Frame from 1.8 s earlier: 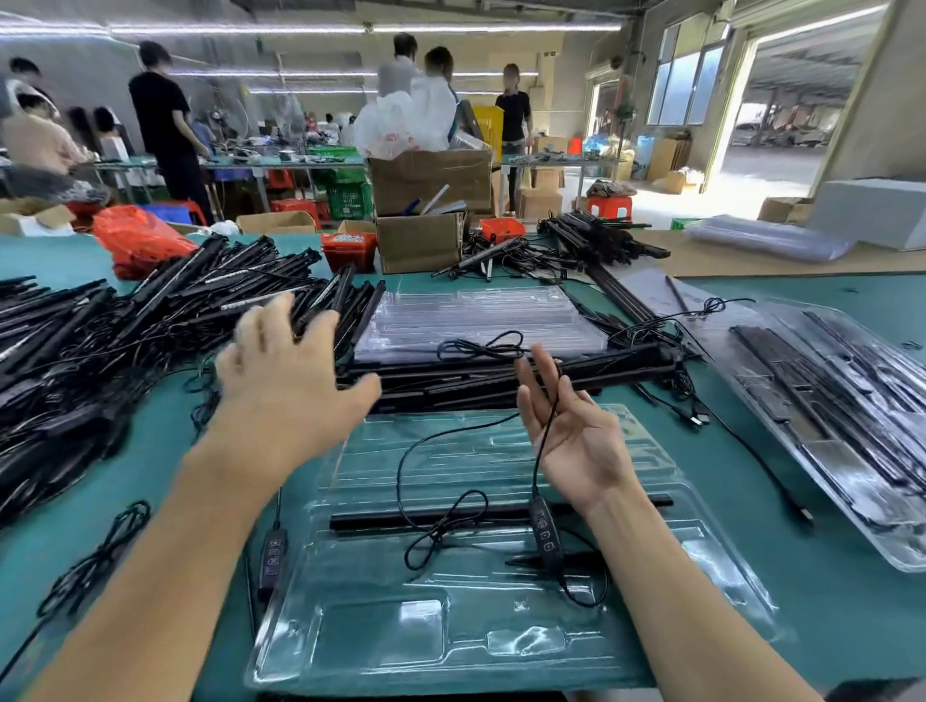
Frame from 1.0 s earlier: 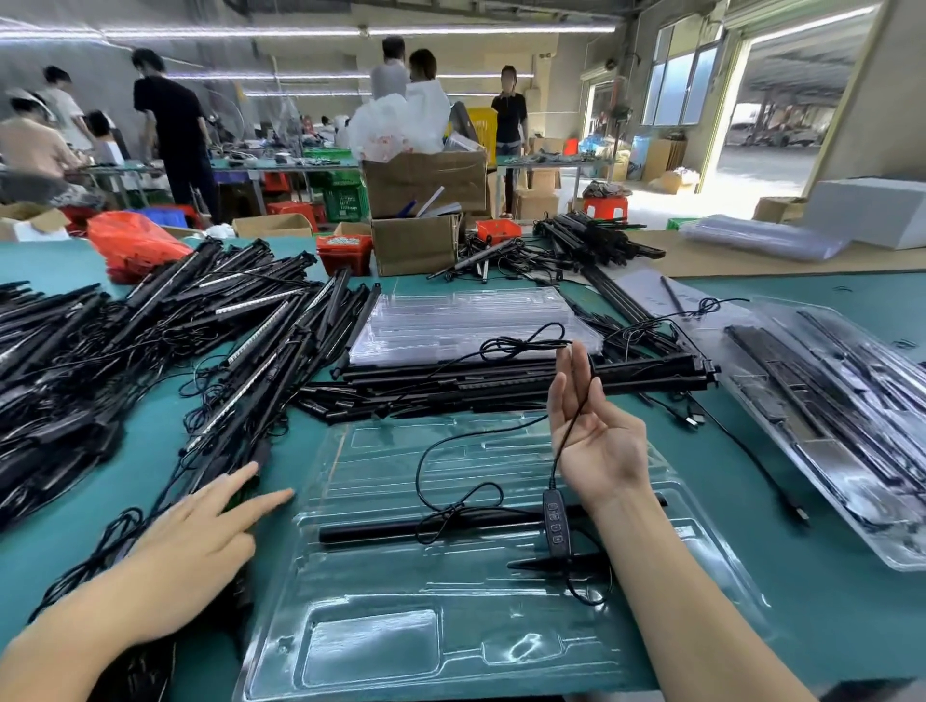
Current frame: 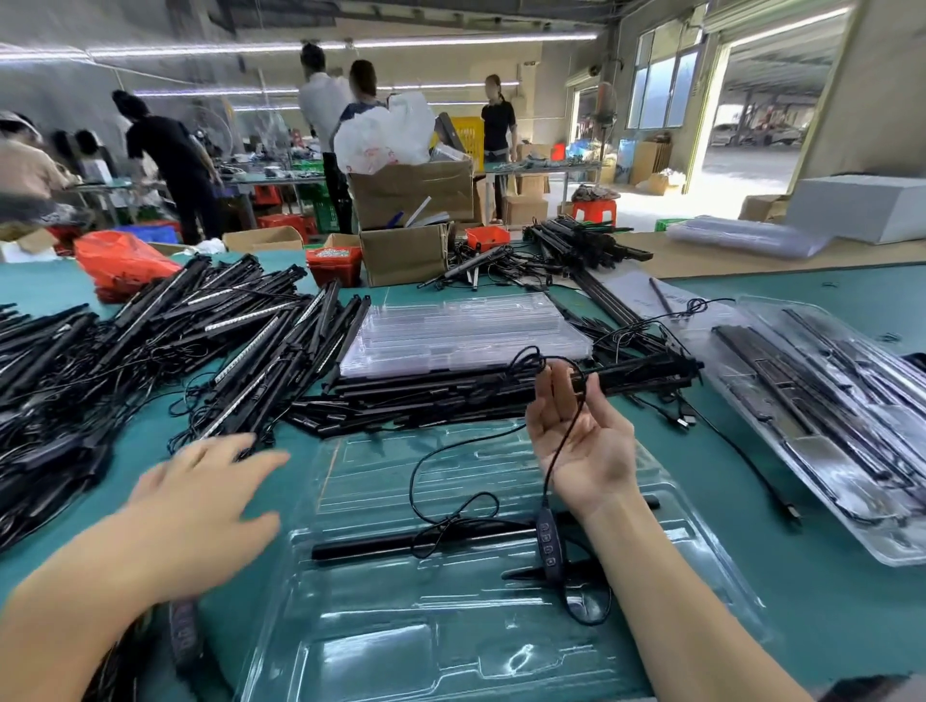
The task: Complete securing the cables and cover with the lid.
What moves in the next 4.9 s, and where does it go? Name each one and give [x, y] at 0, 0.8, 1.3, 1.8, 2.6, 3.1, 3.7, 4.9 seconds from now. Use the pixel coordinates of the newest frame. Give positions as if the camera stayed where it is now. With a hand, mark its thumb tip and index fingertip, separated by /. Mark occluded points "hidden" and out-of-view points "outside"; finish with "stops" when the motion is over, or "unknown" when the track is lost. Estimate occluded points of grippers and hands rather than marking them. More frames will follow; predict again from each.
black multi-bar LED lamp with cable and controller: [543, 384] [557, 369] [434, 166] [293, 144] [387, 338] [429, 373] [454, 414] [465, 470]
left hand: [282, 501]/[298, 435] [638, 361]/[601, 328] unknown
right hand: [584, 372]/[552, 367] [517, 409]/[500, 407] [487, 386]/[487, 365] [580, 243]/[577, 214] [645, 358]/[674, 339] [541, 386]/[539, 401] [582, 306]/[578, 331] [600, 273]/[632, 279]

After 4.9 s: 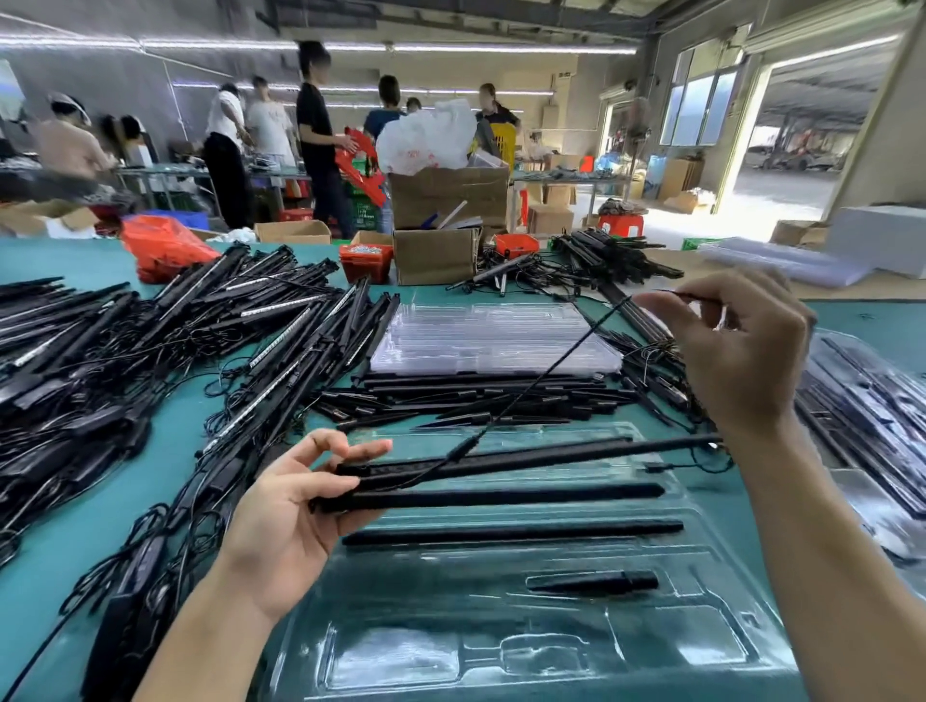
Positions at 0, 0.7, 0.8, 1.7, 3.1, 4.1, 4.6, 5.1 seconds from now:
black multi-bar LED lamp with cable and controller: [499, 472] [518, 561] [521, 562] [536, 565] [504, 547] [460, 552] [489, 546] [491, 546]
left hand: [353, 489]/[342, 463] [418, 569]/[411, 539] [423, 582]/[416, 538] [435, 568]/[401, 575] [439, 505]/[417, 439] [556, 470]/[560, 426] [509, 356]/[530, 356] [490, 355]/[481, 350]
right hand: [648, 289]/[677, 296] [683, 321]/[693, 381] [679, 324]/[687, 383] [626, 350]/[635, 399] [618, 384]/[607, 433] [490, 363]/[491, 372] [640, 346]/[630, 369] [673, 332]/[669, 327]

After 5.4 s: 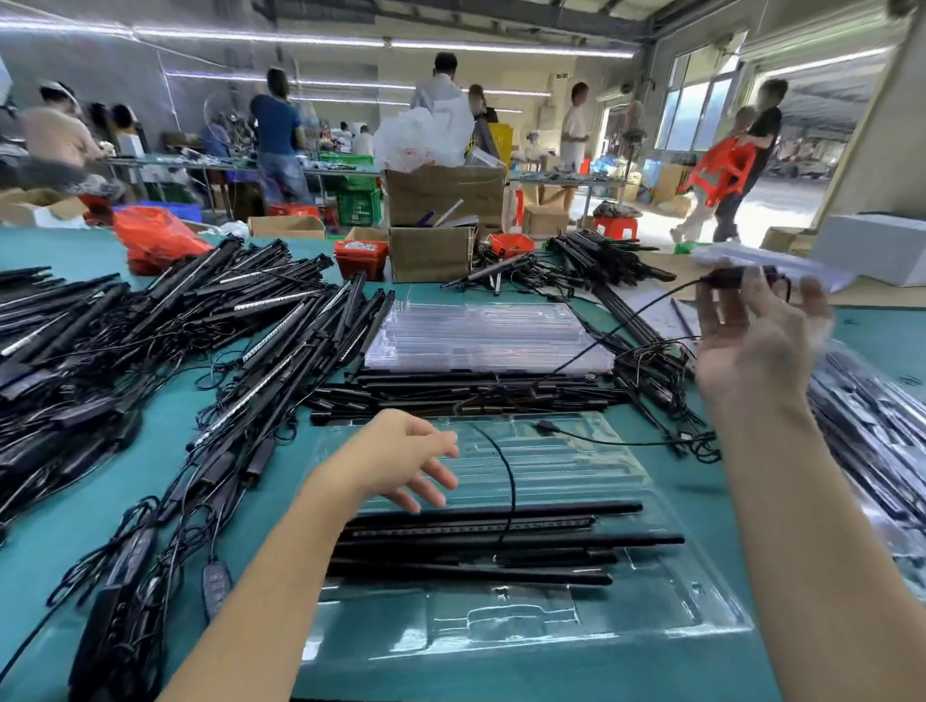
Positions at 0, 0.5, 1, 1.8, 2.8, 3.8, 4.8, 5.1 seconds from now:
left hand: [458, 431]/[454, 457] [498, 418]/[493, 420] [491, 368]/[503, 358] [502, 331]/[504, 323] [505, 326]/[519, 343] [337, 259]/[347, 251] [486, 457]/[506, 417] [525, 580]/[519, 538]
right hand: [740, 272]/[782, 271] [580, 283]/[634, 253] [535, 362]/[526, 367] [599, 518]/[585, 518] [579, 299]/[565, 302] [601, 378]/[599, 380] [598, 364]/[568, 406] [612, 397]/[603, 407]

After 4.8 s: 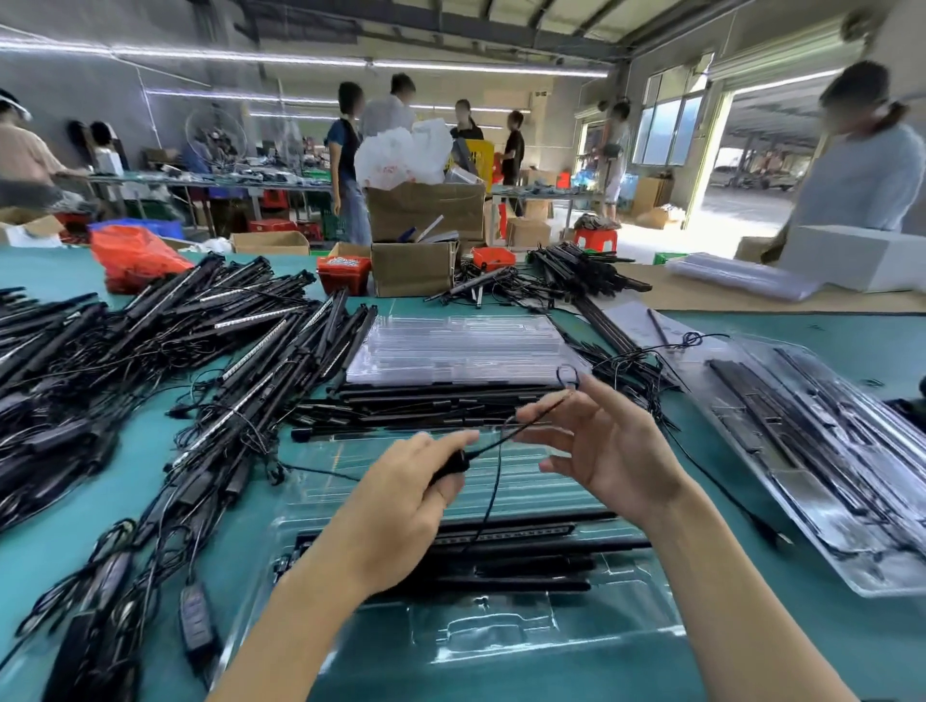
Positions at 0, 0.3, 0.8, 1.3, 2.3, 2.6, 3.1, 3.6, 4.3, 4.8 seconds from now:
black multi-bar LED lamp with cable and controller: [470, 553] [455, 555] [469, 559] [466, 556] [461, 556] [450, 556] [457, 557] [484, 558] [458, 558] [472, 554]
left hand: [464, 468]/[484, 427] [503, 588]/[497, 547] [490, 602]/[509, 563] [503, 643]/[503, 619] [455, 538]/[457, 532] [403, 501]/[382, 457] [412, 486]/[393, 449] [527, 436]/[526, 434] [510, 467]/[516, 456] [503, 481]/[504, 476]
right hand: [570, 374]/[542, 415] [588, 406]/[580, 415] [588, 425]/[571, 419] [580, 427]/[565, 421] [615, 393]/[591, 390] [640, 391]/[609, 385] [637, 400]/[627, 405] [533, 423]/[560, 394] [524, 441]/[522, 435] [518, 458]/[518, 463]

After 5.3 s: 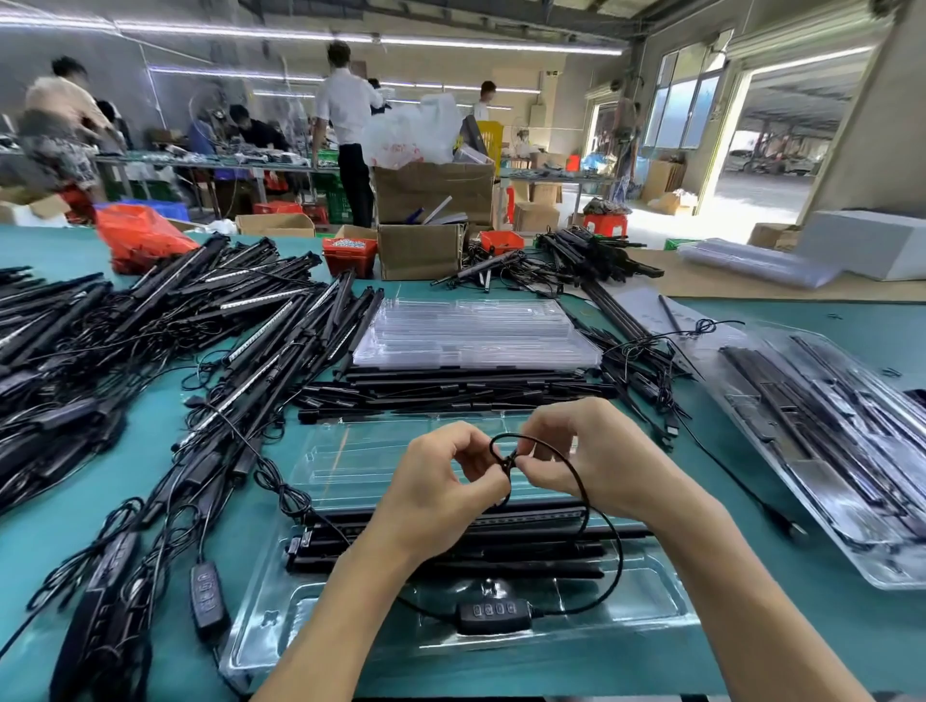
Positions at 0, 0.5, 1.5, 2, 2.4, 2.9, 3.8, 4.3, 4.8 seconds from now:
left hand: [498, 473]/[501, 471] [501, 475]/[503, 476] [501, 470]/[490, 470] [474, 458]/[468, 465] [460, 456]/[460, 453] [468, 457]/[457, 464] [495, 477]/[503, 467] [496, 460]/[501, 453] [549, 423]/[544, 403]
right hand: [516, 463]/[524, 461] [520, 476]/[529, 478] [512, 487]/[536, 478] [506, 487]/[529, 482] [499, 472]/[510, 477] [492, 462]/[517, 462] [493, 465]/[532, 473] [519, 458]/[532, 455] [538, 394]/[520, 429]

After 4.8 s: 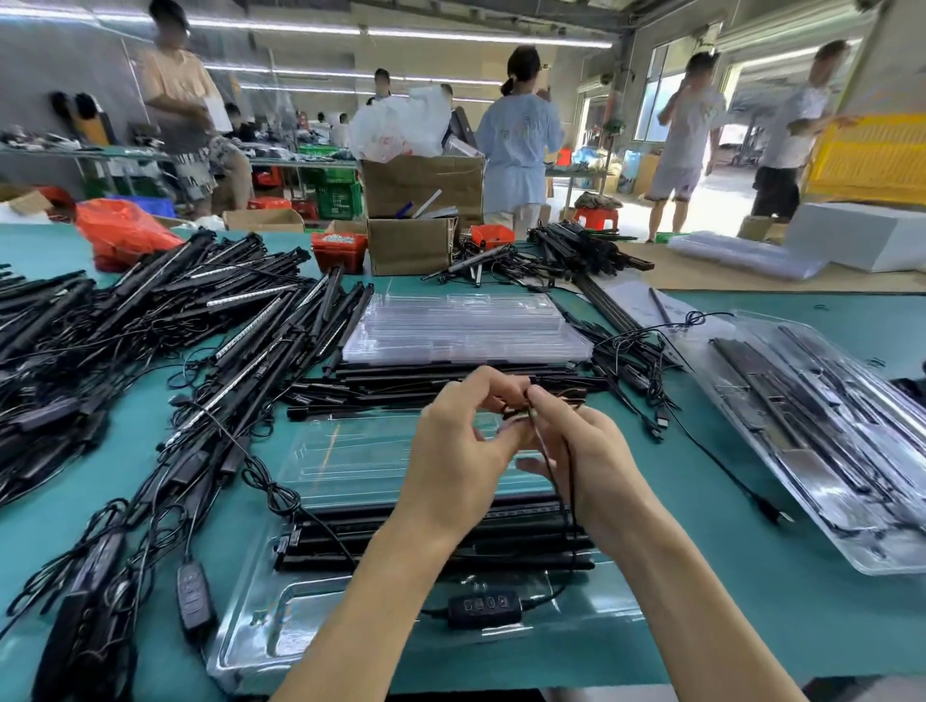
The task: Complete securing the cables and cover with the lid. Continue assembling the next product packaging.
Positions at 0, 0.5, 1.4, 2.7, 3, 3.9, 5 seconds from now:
black multi-bar LED lamp with cable and controller: [470, 538] [460, 534] [461, 529] [454, 529] stops
left hand: [537, 418]/[531, 398] [479, 538]/[435, 444] [480, 583]/[447, 463] [478, 578]/[441, 462] [478, 579]/[441, 462] [459, 538]/[440, 460] [457, 539]/[438, 457]
right hand: [525, 389]/[507, 424] [629, 382]/[621, 410] [628, 443]/[587, 436] [563, 586]/[555, 553] [567, 581]/[555, 571] [560, 587]/[606, 565] [571, 572]/[622, 572]

